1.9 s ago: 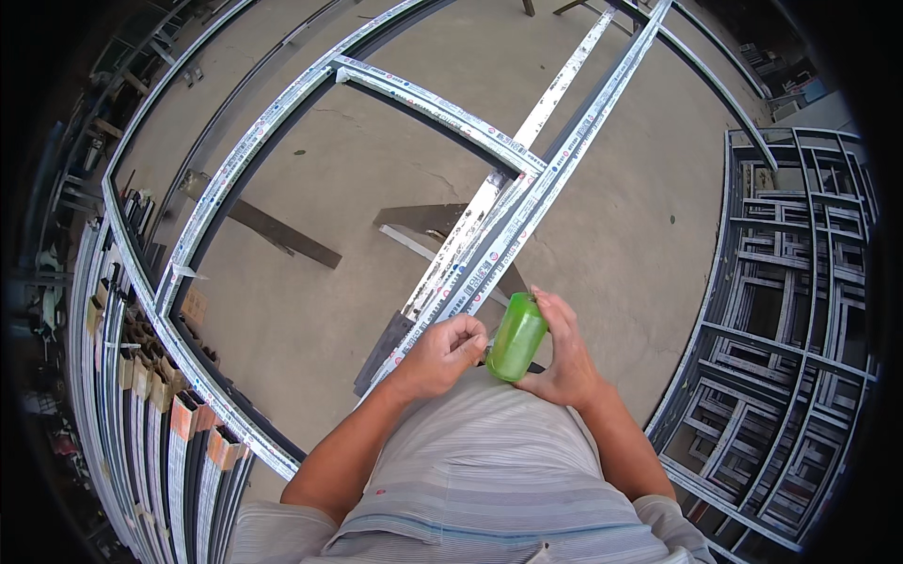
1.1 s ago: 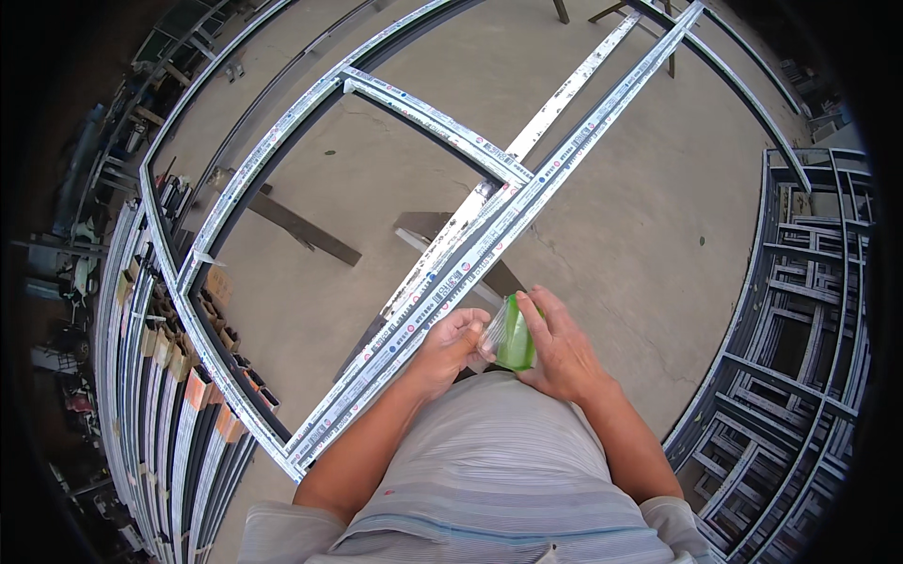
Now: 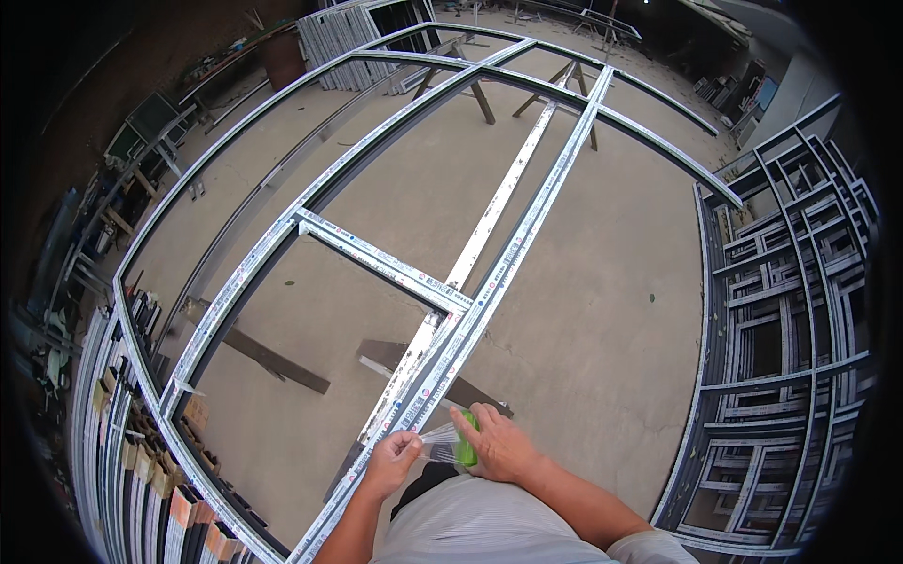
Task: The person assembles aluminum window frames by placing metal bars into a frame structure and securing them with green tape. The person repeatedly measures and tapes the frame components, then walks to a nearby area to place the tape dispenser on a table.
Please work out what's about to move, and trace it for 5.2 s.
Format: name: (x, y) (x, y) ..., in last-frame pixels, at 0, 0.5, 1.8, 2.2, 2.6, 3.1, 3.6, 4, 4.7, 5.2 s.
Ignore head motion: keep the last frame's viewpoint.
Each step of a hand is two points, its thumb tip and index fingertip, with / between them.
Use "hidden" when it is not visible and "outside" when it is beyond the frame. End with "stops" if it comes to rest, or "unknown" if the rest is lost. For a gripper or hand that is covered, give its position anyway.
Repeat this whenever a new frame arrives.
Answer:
green roll of wrapping tape: (466, 439) (466, 444) (502, 449) (461, 443) (444, 452) (439, 446) hidden hidden (403, 434) (398, 430)
large aluminum window frame: (525, 233) (516, 252) (517, 250) (519, 251) stops
left hand: (419, 442)/(423, 446) (392, 447)/(375, 435) (398, 484)/(368, 468) (406, 448)/(389, 435) (420, 445)/(433, 448) (382, 413)/(381, 419) (402, 431)/(404, 437) (409, 445)/(415, 431) (412, 451)/(412, 428) (405, 438)/(414, 437)
right hand: (474, 463)/(456, 408) (471, 469)/(456, 410) (499, 477)/(501, 415) (466, 474)/(463, 408) (450, 483)/(437, 418) (437, 471)/(453, 408) (416, 459)/(425, 430) (409, 465)/(412, 442) (436, 445)/(446, 421) (381, 444)/(390, 440)

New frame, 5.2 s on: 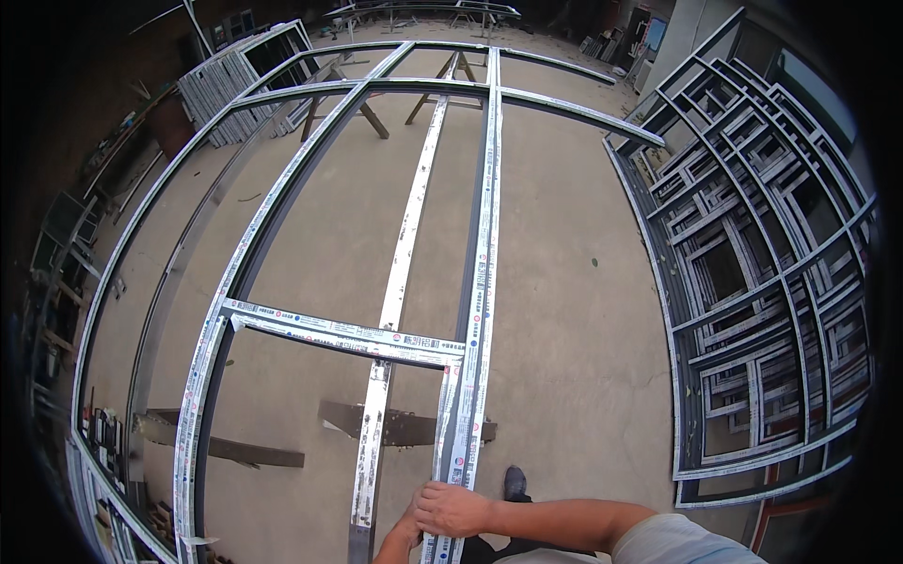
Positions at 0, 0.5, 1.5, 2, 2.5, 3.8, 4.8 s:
green roll of wrapping tape: (421, 495) (414, 494) (405, 516) (416, 517) (489, 511) (406, 508) hidden
left hand: (430, 498)/(437, 493) (419, 494)/(423, 494) (405, 505)/(410, 507) (423, 506)/(419, 505) (410, 504)/(415, 506) (408, 510)/(407, 511) (446, 510)/(445, 509)
right hand: (421, 525)/(427, 516) (420, 524)/(428, 517) (446, 520)/(427, 506) (443, 539)/(411, 495) (496, 536)/(484, 481) (450, 529)/(445, 475) (447, 526)/(438, 499)

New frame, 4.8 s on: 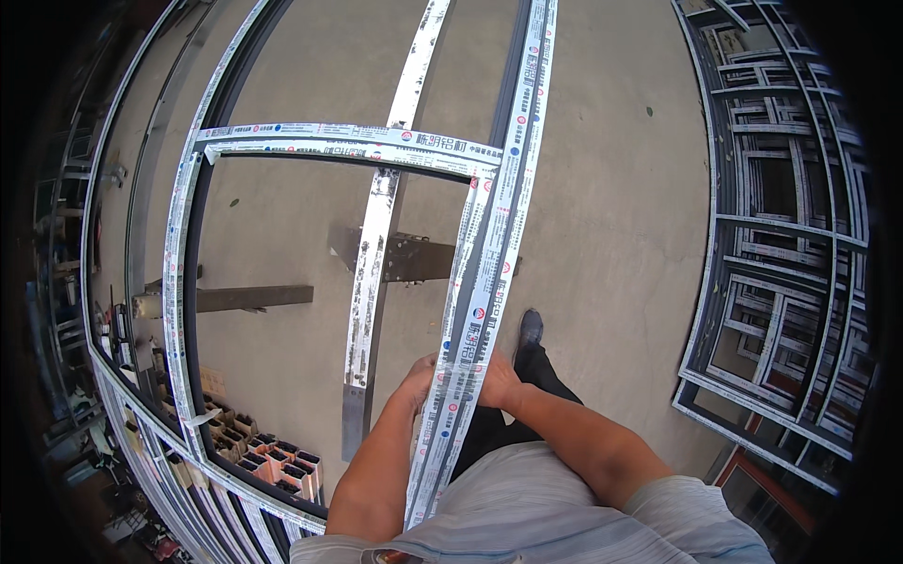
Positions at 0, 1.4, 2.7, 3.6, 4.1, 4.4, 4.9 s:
green roll of wrapping tape: hidden (494, 389) (659, 343) (700, 188) (702, 164) (699, 140) (686, 57)
left hand: (456, 363)/(455, 359) (473, 363)/(417, 341) (461, 356)/(406, 344) (548, 222)/(499, 200) (538, 84)/(501, 51) (525, 47)/(491, 26) (531, 34)/(508, 25)
right hand: (455, 383)/(449, 349) (510, 405)/(495, 368) (652, 357)/(673, 320) (698, 196)/(701, 170) (701, 167)/(704, 151) (697, 140)/(705, 133) (682, 56)/(689, 52)

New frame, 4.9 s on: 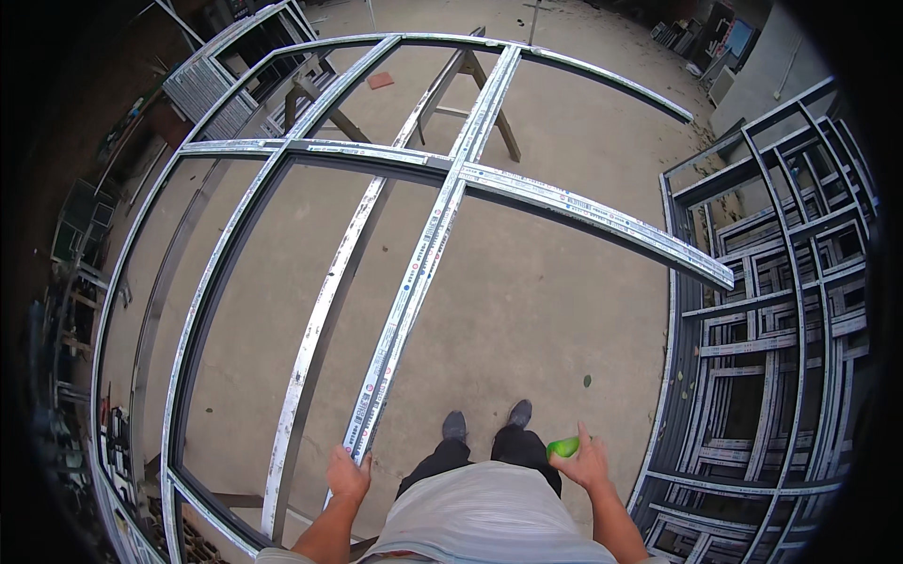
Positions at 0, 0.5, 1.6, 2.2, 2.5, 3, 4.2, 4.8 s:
green roll of wrapping tape: (564, 448) (570, 348) (604, 224) (633, 222) (634, 217) (616, 227) (650, 233) (642, 262)
left hand: (368, 458)/(346, 452) (408, 413)/(380, 398) (599, 226)/(589, 226) (626, 229)/(624, 236) (621, 225)/(618, 229) (602, 228)/(597, 227) (627, 309)/(621, 308) (642, 276)/(632, 281)
right hand: (550, 459)/(585, 423) (566, 363)/(576, 314) (604, 252)/(604, 196) (644, 245)/(631, 201) (641, 237)/(631, 192) (626, 248)/(605, 202) (662, 243)/(633, 224) (636, 279)/(618, 273)

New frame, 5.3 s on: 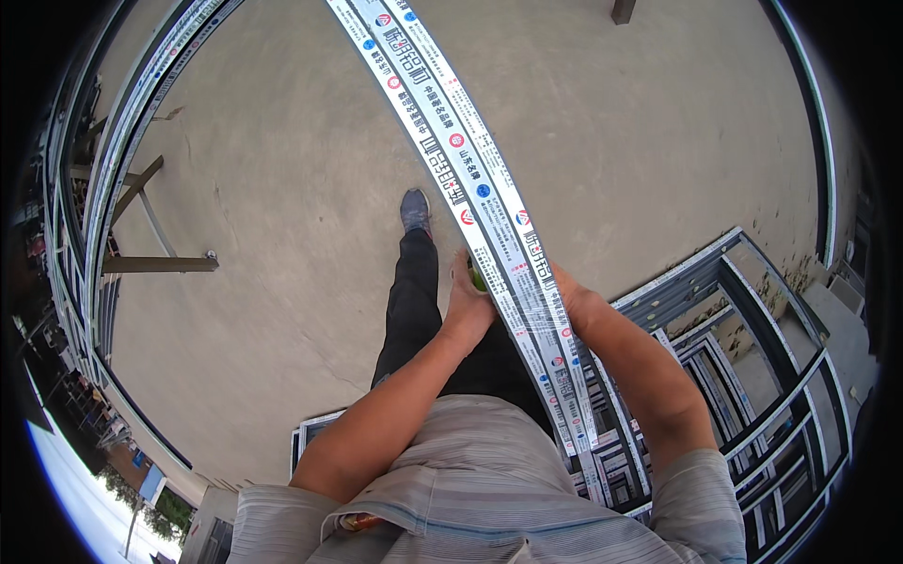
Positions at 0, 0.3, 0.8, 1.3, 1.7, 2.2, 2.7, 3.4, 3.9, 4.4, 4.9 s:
green roll of wrapping tape: (480, 276) (478, 268) (480, 264) (446, 295) (474, 330) (507, 319) (606, 283) (497, 298) (441, 305) (520, 329) (475, 305)
left hand: (514, 281)/(471, 241) (516, 280)/(483, 252) (515, 274)/(479, 254) (451, 300)/(454, 273) (473, 346)/(502, 306) (507, 326)/(523, 279) (492, 310)/(489, 277) (505, 270)/(503, 264) (444, 311)/(452, 295) (464, 317)/(468, 291) (499, 270)/(500, 267)
right hand: (491, 284)/(477, 251) (499, 276)/(490, 244) (516, 315)/(585, 241) (516, 302)/(564, 239) (518, 299)/(560, 235) (514, 365)/(524, 291) (604, 313)/(575, 249) (504, 295)/(494, 232) (545, 297)/(581, 213) (538, 343)/(481, 313) (509, 294)/(505, 230)

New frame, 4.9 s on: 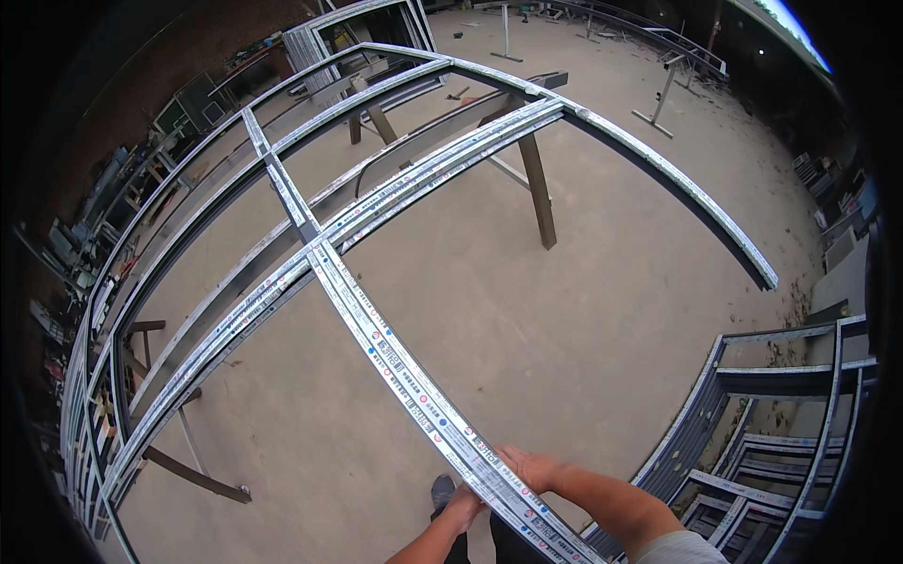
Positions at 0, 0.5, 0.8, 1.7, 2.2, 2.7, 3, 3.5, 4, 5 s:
green roll of wrapping tape: (469, 499) (456, 502) (458, 508) (520, 453) (524, 434) (514, 431) (514, 433) (515, 439) (512, 437) (645, 351)
left hand: (492, 480)/(496, 479) (458, 505)/(460, 494) (447, 515)/(454, 498) (499, 493)/(485, 480) (512, 472)/(482, 475) (505, 468)/(468, 480) (505, 463)/(471, 487) (507, 462)/(476, 491) (502, 463)/(469, 491) (500, 469)/(467, 494)
right hand: (500, 491)/(485, 449) (513, 462)/(512, 421) (473, 524)/(468, 470) (517, 481)/(530, 436) (519, 462)/(532, 424) (507, 459)/(524, 423) (501, 459)/(520, 426) (504, 463)/(518, 430) (504, 464)/(518, 425) (637, 366)/(641, 346)

